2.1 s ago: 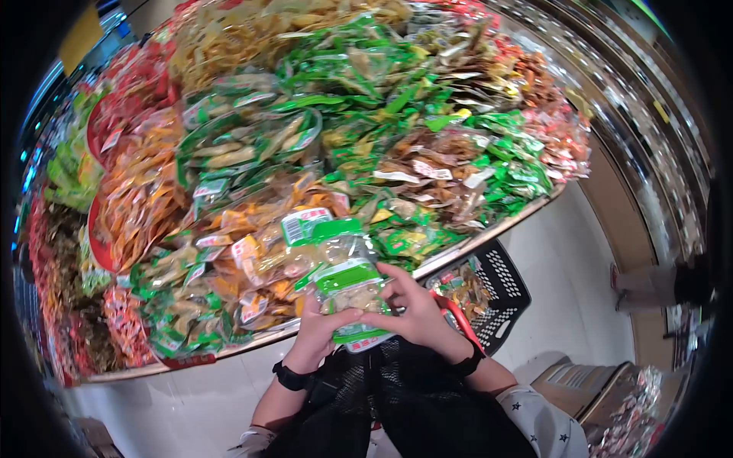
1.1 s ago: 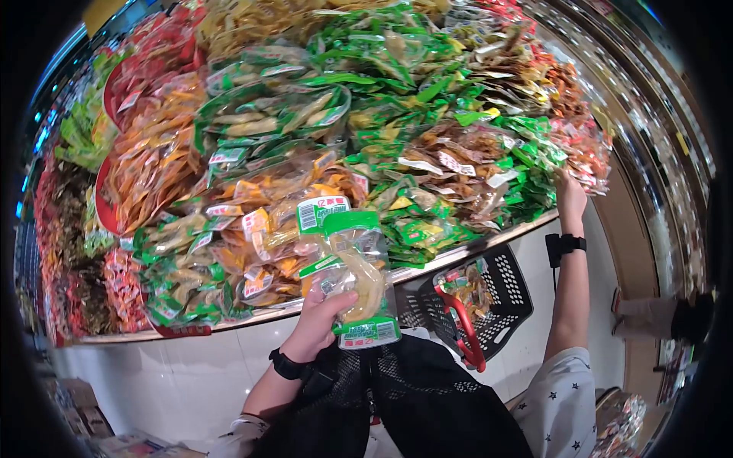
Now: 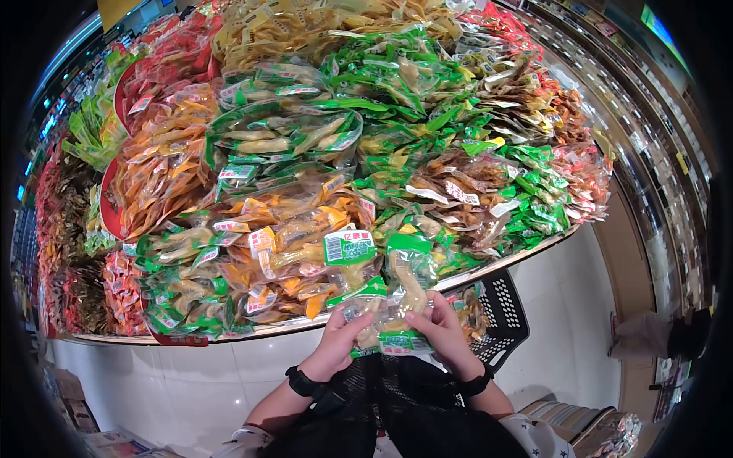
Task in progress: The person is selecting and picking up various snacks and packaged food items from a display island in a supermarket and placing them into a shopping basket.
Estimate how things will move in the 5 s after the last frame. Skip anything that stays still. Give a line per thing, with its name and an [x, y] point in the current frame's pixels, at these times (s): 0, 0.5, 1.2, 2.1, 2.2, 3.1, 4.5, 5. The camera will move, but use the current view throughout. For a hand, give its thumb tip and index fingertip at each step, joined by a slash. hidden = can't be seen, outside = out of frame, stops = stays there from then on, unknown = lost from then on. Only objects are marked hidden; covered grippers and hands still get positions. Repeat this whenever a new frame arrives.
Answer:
green-ended chicken foot packet: [407, 292] [298, 112] [258, 151] [284, 138] [284, 138] [284, 138] hidden hidden
green-edged pickled snack pouch: [362, 311] [314, 331] [283, 345] [409, 324] [420, 319] [541, 180] hidden hidden
clear chicken foot packet with barcode label: [352, 266] [277, 283] [233, 309] [314, 279] [318, 277] [324, 306] [241, 138] [253, 148]
left hand: [368, 314]/[367, 296] [311, 331]/[308, 309] [277, 342]/[264, 316] [324, 293]/[325, 281] [327, 294]/[329, 283] [324, 335]/[331, 310] [285, 377]/[291, 369] [310, 356]/[317, 348]
right hand: [408, 316]/[410, 296] [323, 136]/[322, 119] [263, 167]/[252, 148] [424, 342]/[425, 348] [430, 338]/[430, 345] [552, 190]/[552, 190] [270, 125]/[270, 123] [360, 190]/[361, 180]

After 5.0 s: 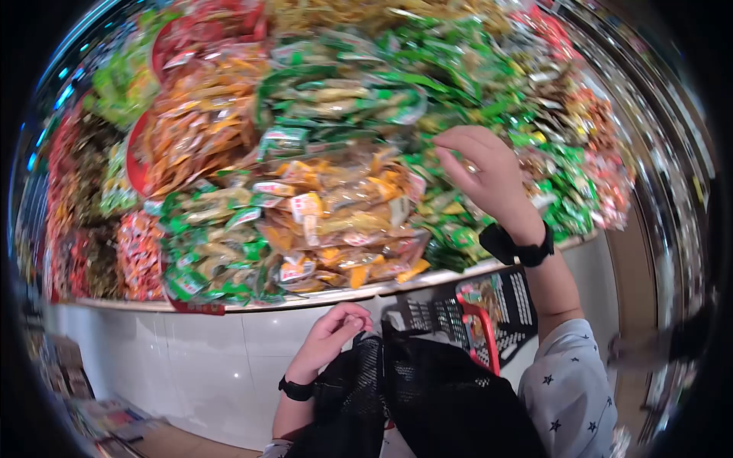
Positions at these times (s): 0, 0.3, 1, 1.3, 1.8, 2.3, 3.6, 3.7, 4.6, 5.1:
black shopping basket with red handle: [475, 321] [475, 321] [504, 315] [509, 322] [506, 341] [478, 375] [397, 384] [394, 383] [338, 437] [316, 428]
left hand: [359, 323]/[367, 315] [432, 317]/[442, 305] [486, 309]/[491, 306] [490, 316]/[487, 313] [484, 381]/[484, 377] [451, 454]/[449, 451] [475, 440]/[466, 429] [481, 430]/[471, 418] outside/[411, 454] outside
right hand: [443, 153]/[445, 143] [502, 310]/[512, 304] [481, 315]/[480, 316] [486, 326]/[484, 322] [485, 388]/[486, 377] [452, 455]/[451, 452] [477, 429]/[476, 424] [479, 420]/[478, 416] [395, 450]/[387, 452] outside

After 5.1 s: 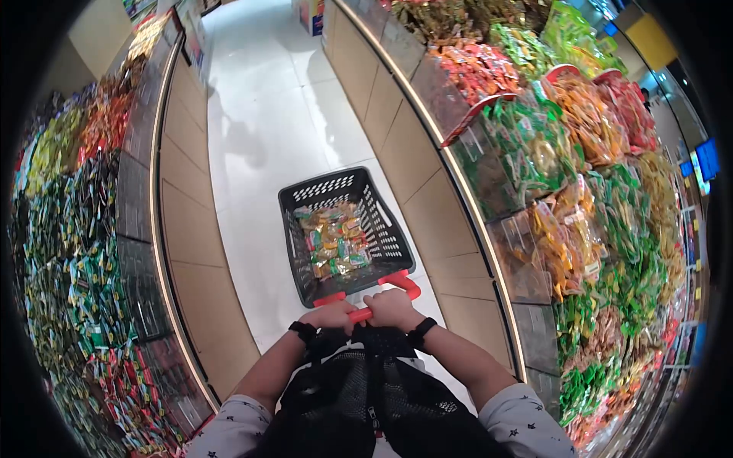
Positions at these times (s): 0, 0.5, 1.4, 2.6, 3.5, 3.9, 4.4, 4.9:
black shopping basket with red handle: [341, 235] [342, 226] [353, 264] stops
green-ended chicken foot packet: hidden hidden hidden [352, 250] [341, 240] [311, 232] [320, 246] [327, 249]
green-ended chicken foot packet: hidden hidden hidden hidden hidden [292, 230] [302, 249] [316, 251]
left hand: [349, 330]/[359, 323] [368, 270]/[369, 274] [356, 235]/[353, 232] [360, 243]/[355, 240] [329, 238]/[327, 236] [319, 244]/[307, 246] [333, 242]/[327, 245] [340, 245]/[335, 246]
right hand: [366, 317]/[374, 305] [373, 281]/[368, 286] [346, 252]/[343, 251] [350, 245]/[359, 242] [340, 239]/[339, 239] [318, 226]/[306, 236] [335, 238]/[337, 243] [334, 235]/[345, 233]

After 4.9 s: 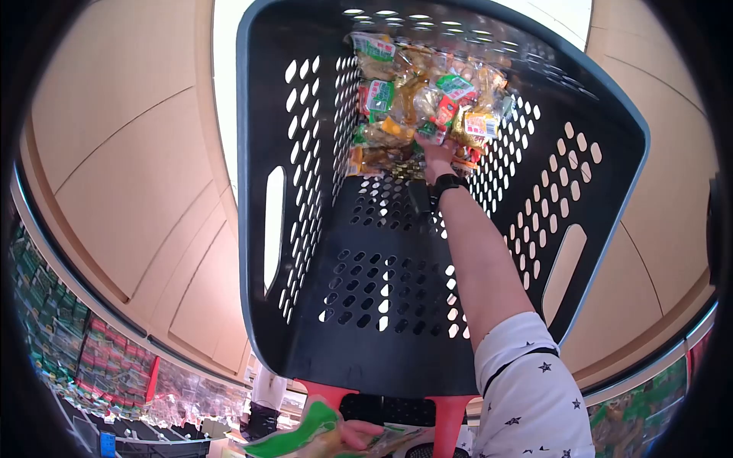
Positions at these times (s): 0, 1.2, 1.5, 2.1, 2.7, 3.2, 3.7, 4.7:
green-ended chicken foot packet: [332, 441] [357, 446] [348, 440] outside [360, 446] [375, 438] [360, 439] outside
green-ended chicken foot packet: [300, 433] [325, 432] [319, 429] [331, 450] [335, 433] [349, 420] [341, 420] hidden
left hand: [372, 443]/[361, 428] [392, 449]/[388, 435] [383, 437]/[380, 419] outside/[384, 456] outside/[366, 420] [393, 445]/[386, 419] [381, 440]/[375, 419] outside
right hand: [415, 133]/[440, 131] [408, 128]/[402, 119] [380, 102]/[374, 97] [406, 142]/[397, 129] [423, 150]/[426, 149] [439, 174]/[436, 152] [433, 193]/[438, 187] outside

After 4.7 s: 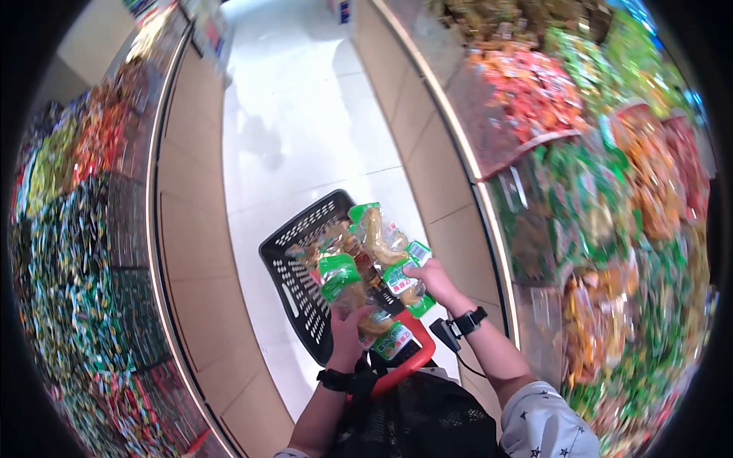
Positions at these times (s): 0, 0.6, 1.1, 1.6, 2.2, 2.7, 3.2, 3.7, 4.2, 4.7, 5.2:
green-ended chicken foot packet: [410, 292] [437, 457] outside [492, 430] [600, 323] [588, 198] [581, 195] hidden hidden hidden hidden
green-ended chicken foot packet: [384, 238] [454, 407] [454, 415] [482, 368] [494, 314] [523, 293] [506, 283] [517, 292] [634, 189] [589, 188] hidden
green-ended chicken foot packet: [361, 309] hidden hidden hidden [489, 368] [519, 348] [503, 343] [508, 347] [511, 306] [485, 292] [504, 313]
green-ended chicken foot packet: hidden hidden hidden hidden hidden hidden hidden hidden [505, 365] [486, 354] [499, 371]
green-ended chicken foot packet: [338, 269] hidden hidden hidden [504, 264] [528, 246] [509, 231] [511, 233] [507, 244] [472, 225] [495, 237]
left hand: [367, 309]/[354, 294] [415, 397]/[435, 384] [434, 413]/[453, 393] [437, 372]/[463, 345] [479, 329]/[496, 299] [507, 302]/[524, 283] [493, 296]/[503, 272] [506, 302]/[503, 275] [511, 291]/[510, 269] [481, 274]/[479, 246] [496, 300]/[491, 272]
right hand: [404, 272]/[399, 269] [452, 441]/[447, 429] outside/[443, 446] [503, 416]/[491, 410] [599, 333]/[620, 285] [588, 213]/[593, 205] [584, 194]/[583, 193] [586, 273]/[582, 252] [626, 212]/[626, 214] [581, 207]/[579, 208] [523, 316]/[543, 252]

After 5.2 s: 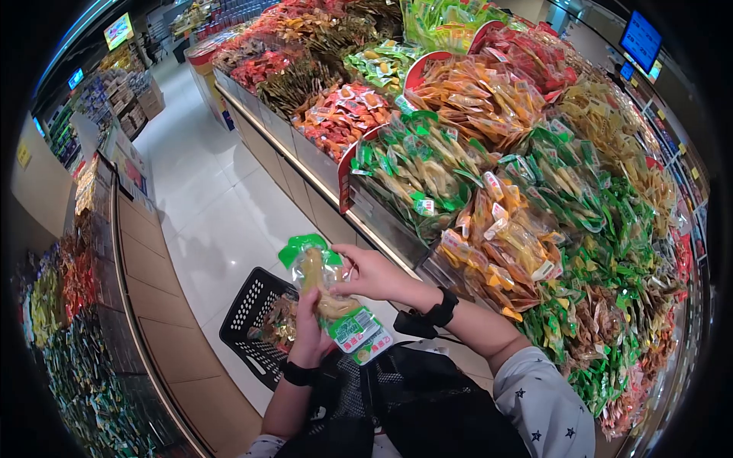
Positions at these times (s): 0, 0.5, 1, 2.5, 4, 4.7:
green-ended chicken foot packet: [332, 298] [339, 305] [400, 147] hidden hidden hidden
green-ended chicken foot packet: [372, 346] [348, 332] [322, 316] [425, 170] hidden hidden
green-ended chicken foot packet: [300, 252] [305, 254] [282, 257] [336, 276] hidden hidden
left hand: [319, 290]/[321, 275] [317, 292]/[320, 281] [307, 299]/[311, 285] [336, 281]/[337, 266] [304, 380]/[309, 379] [307, 388]/[313, 380]
right hand: [333, 292]/[333, 243] [347, 291]/[349, 290] [406, 165]/[406, 165] [422, 197]/[421, 193] [303, 300]/[286, 286] [328, 370]/[326, 368]

